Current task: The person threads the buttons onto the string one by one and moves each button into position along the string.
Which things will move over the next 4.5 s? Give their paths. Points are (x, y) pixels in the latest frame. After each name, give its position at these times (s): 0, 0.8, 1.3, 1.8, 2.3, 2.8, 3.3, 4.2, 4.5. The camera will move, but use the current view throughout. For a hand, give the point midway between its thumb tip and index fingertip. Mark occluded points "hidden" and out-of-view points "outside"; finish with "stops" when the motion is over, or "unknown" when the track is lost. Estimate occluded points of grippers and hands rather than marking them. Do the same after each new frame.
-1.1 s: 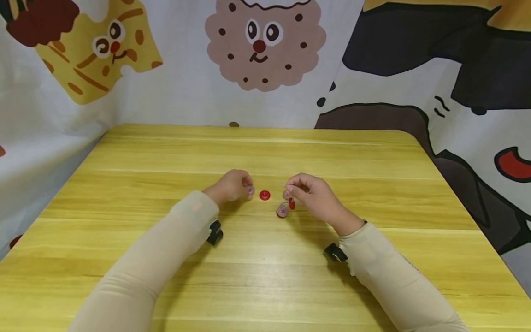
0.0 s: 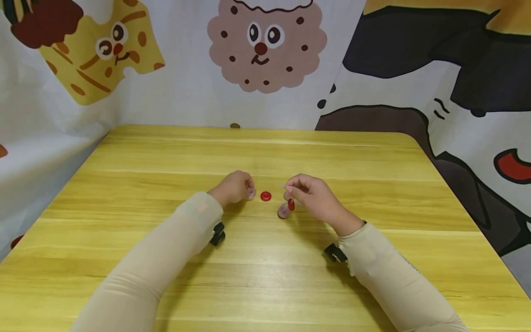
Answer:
pale pink button: (251, 192) (252, 191) (254, 185) (255, 182) (260, 178) (262, 175) (265, 175) (270, 181) (272, 183)
left hand: (253, 195) (253, 193) (257, 185) (257, 182) (263, 180) (265, 176) (268, 177) (274, 183) (276, 185)

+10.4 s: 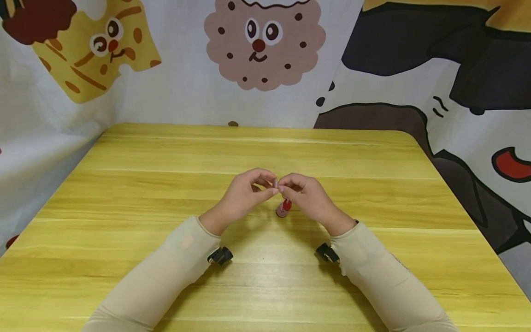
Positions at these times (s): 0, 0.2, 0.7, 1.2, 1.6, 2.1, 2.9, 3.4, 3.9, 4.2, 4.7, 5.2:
pale pink button: (275, 184) (276, 185) (276, 186) (276, 186) (276, 186) (277, 186) (276, 188) (279, 191) (281, 193) (280, 196) stops

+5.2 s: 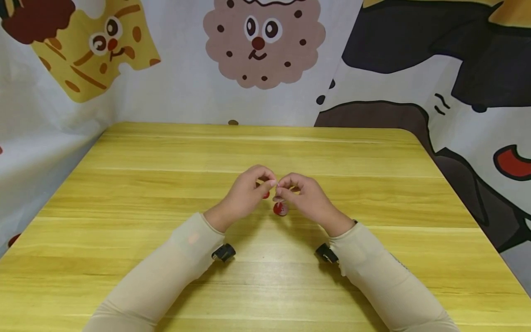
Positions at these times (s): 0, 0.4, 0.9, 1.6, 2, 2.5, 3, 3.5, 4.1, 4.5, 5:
pale pink button: (278, 198) (280, 199) (284, 197) (287, 194) stops
left hand: (277, 182) (275, 179) (267, 176) (268, 180) (270, 185) (270, 192) (269, 196) (268, 197) (267, 197) (267, 190) (271, 185)
right hand: (278, 191) (280, 189) (284, 187) (289, 188) (291, 187) (293, 186) stops

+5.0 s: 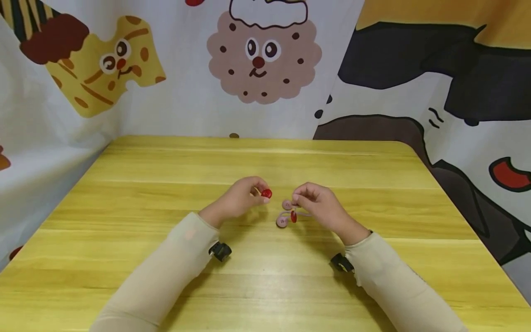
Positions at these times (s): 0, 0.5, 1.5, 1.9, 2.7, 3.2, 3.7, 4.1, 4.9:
red button: (266, 194) (271, 191) (275, 196) stops
left hand: (271, 196) (275, 194) (279, 198) (282, 201) (285, 202) (285, 203) (284, 202) (282, 197) (282, 198)
right hand: (295, 198) (291, 200) (287, 205) stops

